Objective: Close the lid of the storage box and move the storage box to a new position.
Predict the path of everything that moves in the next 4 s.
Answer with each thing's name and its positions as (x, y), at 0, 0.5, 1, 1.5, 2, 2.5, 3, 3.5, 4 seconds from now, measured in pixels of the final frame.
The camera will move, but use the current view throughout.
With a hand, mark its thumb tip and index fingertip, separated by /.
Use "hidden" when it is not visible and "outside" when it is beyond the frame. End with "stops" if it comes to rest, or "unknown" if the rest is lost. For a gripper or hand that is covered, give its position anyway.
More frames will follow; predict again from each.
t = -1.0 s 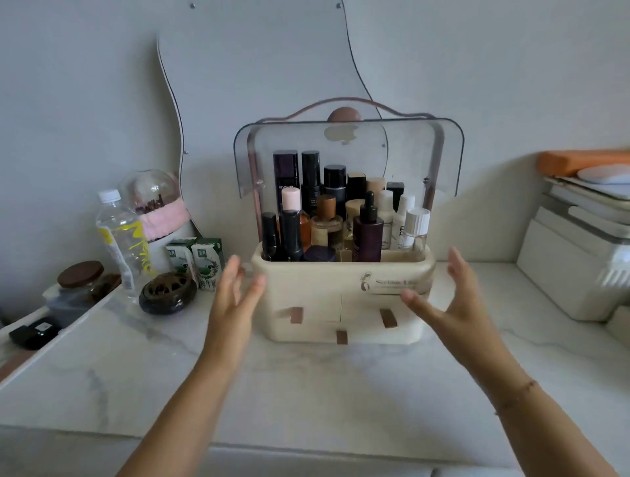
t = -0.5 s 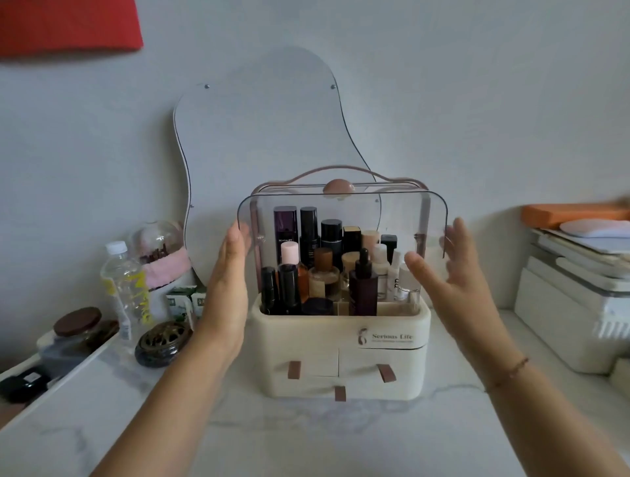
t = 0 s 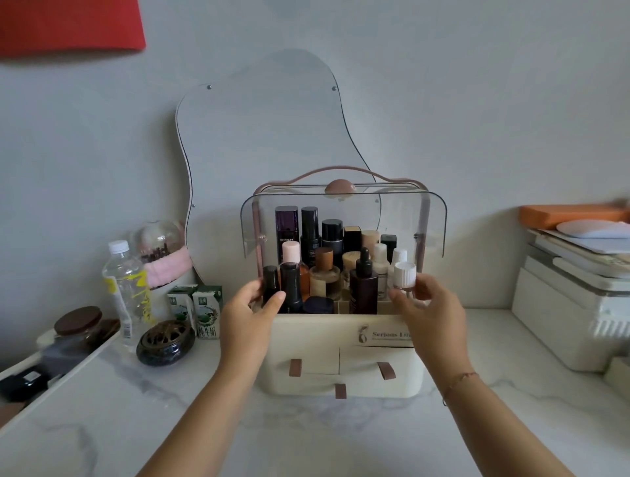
cream cosmetics storage box with clear lid: (342, 301) (342, 301) (342, 301) (342, 301) (341, 301) (341, 300) (341, 298) (368, 298) (455, 293)
left hand: (281, 292)/(273, 278) (286, 292)/(279, 274) (291, 290)/(287, 276) (273, 279)/(255, 259) (227, 229)/(244, 212) (266, 297)/(258, 274) (280, 329)/(277, 313) (323, 352)/(305, 319) (428, 363)/(388, 310)
right hand: (390, 286)/(398, 277) (383, 290)/(411, 257) (353, 257)/(364, 258) (367, 262)/(376, 234) (430, 238)/(423, 228) (407, 313)/(420, 284) (388, 340)/(396, 312) (424, 361)/(426, 330) (529, 347)/(523, 324)

